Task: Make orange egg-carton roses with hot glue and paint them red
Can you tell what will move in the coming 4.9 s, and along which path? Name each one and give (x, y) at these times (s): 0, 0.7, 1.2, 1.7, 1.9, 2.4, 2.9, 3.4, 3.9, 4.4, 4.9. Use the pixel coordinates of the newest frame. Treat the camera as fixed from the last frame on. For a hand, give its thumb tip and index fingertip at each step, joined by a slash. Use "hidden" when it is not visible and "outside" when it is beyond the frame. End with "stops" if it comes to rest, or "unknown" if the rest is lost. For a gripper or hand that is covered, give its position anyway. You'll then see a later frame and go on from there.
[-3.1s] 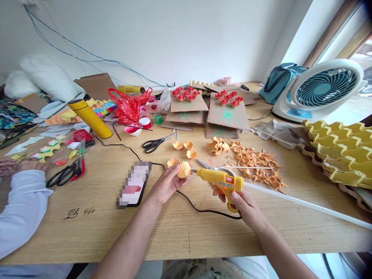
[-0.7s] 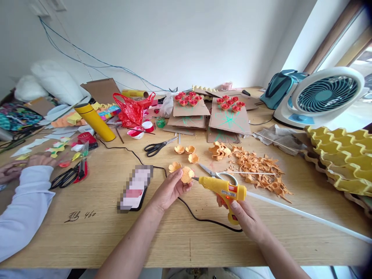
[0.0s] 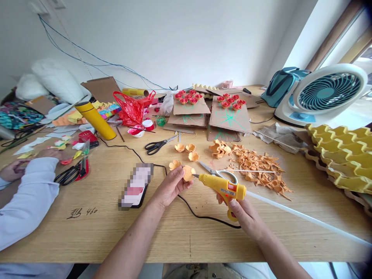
yellow hot glue gun: (226, 189) (224, 188) (231, 179) (220, 177) (216, 178) (211, 169) (215, 171) (238, 174) (230, 195) stops
orange egg-carton rose bud: (188, 174) (188, 173) (188, 170) (217, 214) (217, 212) (209, 201) (213, 206) (204, 193) (188, 173) stops
left hand: (186, 169)/(190, 171) (188, 170)/(192, 169) (186, 171)/(194, 168) (212, 219)/(225, 211) (213, 218)/(225, 211) (204, 208)/(217, 201) (208, 210)/(221, 204) (199, 196)/(213, 193) (184, 174)/(192, 165) stops
right hand: (228, 199)/(215, 200) (227, 197)/(212, 196) (231, 192)/(216, 181) (221, 188)/(206, 186) (222, 188)/(212, 181) (239, 182)/(240, 181) (234, 182)/(230, 177) (236, 183)/(221, 178) (234, 207)/(214, 206) (231, 208)/(214, 210) (231, 207)/(214, 211)

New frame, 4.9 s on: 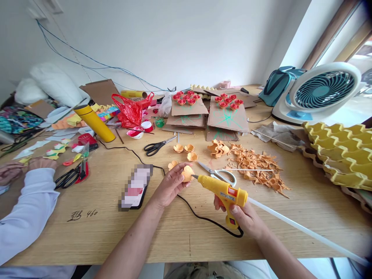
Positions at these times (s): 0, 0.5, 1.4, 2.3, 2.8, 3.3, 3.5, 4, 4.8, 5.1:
left hand: (185, 175)/(192, 166) (184, 175)/(191, 165) (184, 175)/(191, 166) (179, 169)/(190, 168) (182, 172)/(190, 171) (187, 177)/(191, 170) (186, 176)/(190, 169) stops
right hand: (228, 206)/(212, 210) (227, 206)/(215, 212) (227, 207)/(216, 209) (227, 209)/(215, 214) (227, 210)/(216, 214) (228, 208)/(216, 211) (228, 210)/(218, 214) (226, 211)/(221, 218) (229, 211)/(220, 213) (228, 210)/(220, 212)

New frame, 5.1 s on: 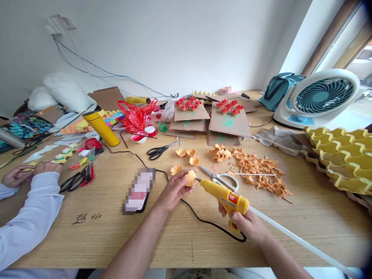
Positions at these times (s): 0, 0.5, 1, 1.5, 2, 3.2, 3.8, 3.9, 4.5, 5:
yellow hot glue gun: (227, 200) (226, 200) (224, 187) (219, 175) (217, 177) (214, 183) stops
orange egg-carton rose bud: (191, 178) (188, 178) (176, 167) (162, 159) (169, 160) (185, 168) (198, 167) (198, 170) (205, 174) (197, 182)
orange egg-carton petal cup: (176, 170) (176, 170) (176, 170) (176, 170) (176, 170) (178, 171) (180, 170) (181, 171) (195, 181) (194, 183)
left hand: (188, 177)/(195, 172) (186, 175)/(194, 171) (171, 167)/(178, 160) (162, 159)/(161, 152) (171, 162)/(169, 155) (181, 173)/(180, 161) (181, 176)/(176, 164) (181, 176)/(178, 165) (198, 186)/(196, 174) (203, 193)/(201, 172)
right hand: (230, 214)/(223, 217) (229, 212)/(221, 214) (229, 192)/(213, 200) (221, 180)/(224, 179) (222, 179)/(227, 179) (181, 177)/(181, 164) (196, 174)/(195, 160) (196, 178)/(196, 164) (203, 182)/(204, 166) (198, 190)/(193, 174)

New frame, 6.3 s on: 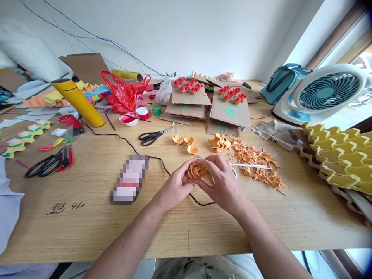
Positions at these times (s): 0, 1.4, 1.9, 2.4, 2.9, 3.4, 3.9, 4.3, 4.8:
orange egg-carton rose bud: (197, 170) (195, 171) (194, 177) (196, 179) (195, 177) (196, 176) (194, 175) (192, 173) (192, 172)
orange egg-carton petal cup: (195, 173) (193, 173) (193, 178) (195, 181) (194, 178) (195, 177) (193, 177) stops
left hand: (197, 184)/(202, 160) (199, 173)/(201, 162) (204, 177)/(205, 172) (204, 178)/(207, 175) (201, 175)/(204, 170) (197, 171)/(201, 167) (199, 175)/(200, 172) stops
right hand: (195, 177)/(195, 162) (199, 175)/(195, 165) (202, 173)/(198, 167) (202, 172)/(197, 168) (202, 173)/(199, 168) (191, 184)/(189, 166) (190, 183)/(187, 167) stops

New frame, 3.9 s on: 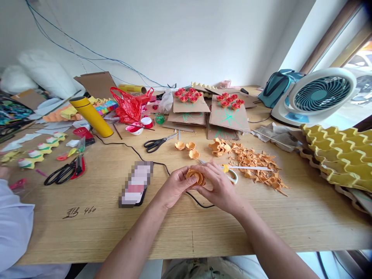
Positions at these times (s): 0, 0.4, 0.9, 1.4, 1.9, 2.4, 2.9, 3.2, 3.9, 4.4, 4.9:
orange egg-carton rose bud: (195, 177) (193, 175) (194, 175) (193, 174) (195, 173) (194, 172) (179, 166) (180, 167) (179, 164) (177, 163) (174, 162)
orange egg-carton petal cup: (195, 179) (193, 177) (194, 177) (193, 176) (194, 175) (194, 173) (179, 168) (180, 168) (179, 167) (177, 166) (174, 165)
left hand: (200, 177)/(201, 174) (199, 176)/(199, 171) (199, 176)/(199, 172) (199, 178)/(199, 169) (199, 178)/(200, 167) (199, 176)/(199, 167) (181, 167)/(183, 165) (181, 168)/(181, 164) (181, 170)/(179, 158) (179, 168)/(177, 156) (178, 169)/(171, 153)
right hand: (192, 185)/(188, 170) (192, 184)/(189, 169) (192, 183)/(191, 169) (198, 176)/(196, 172) (201, 174)/(197, 173) (201, 172)/(199, 173) (226, 167)/(223, 166) (231, 175)/(230, 174) (218, 178)/(225, 175) (222, 177)/(225, 178) (228, 173)/(225, 176)

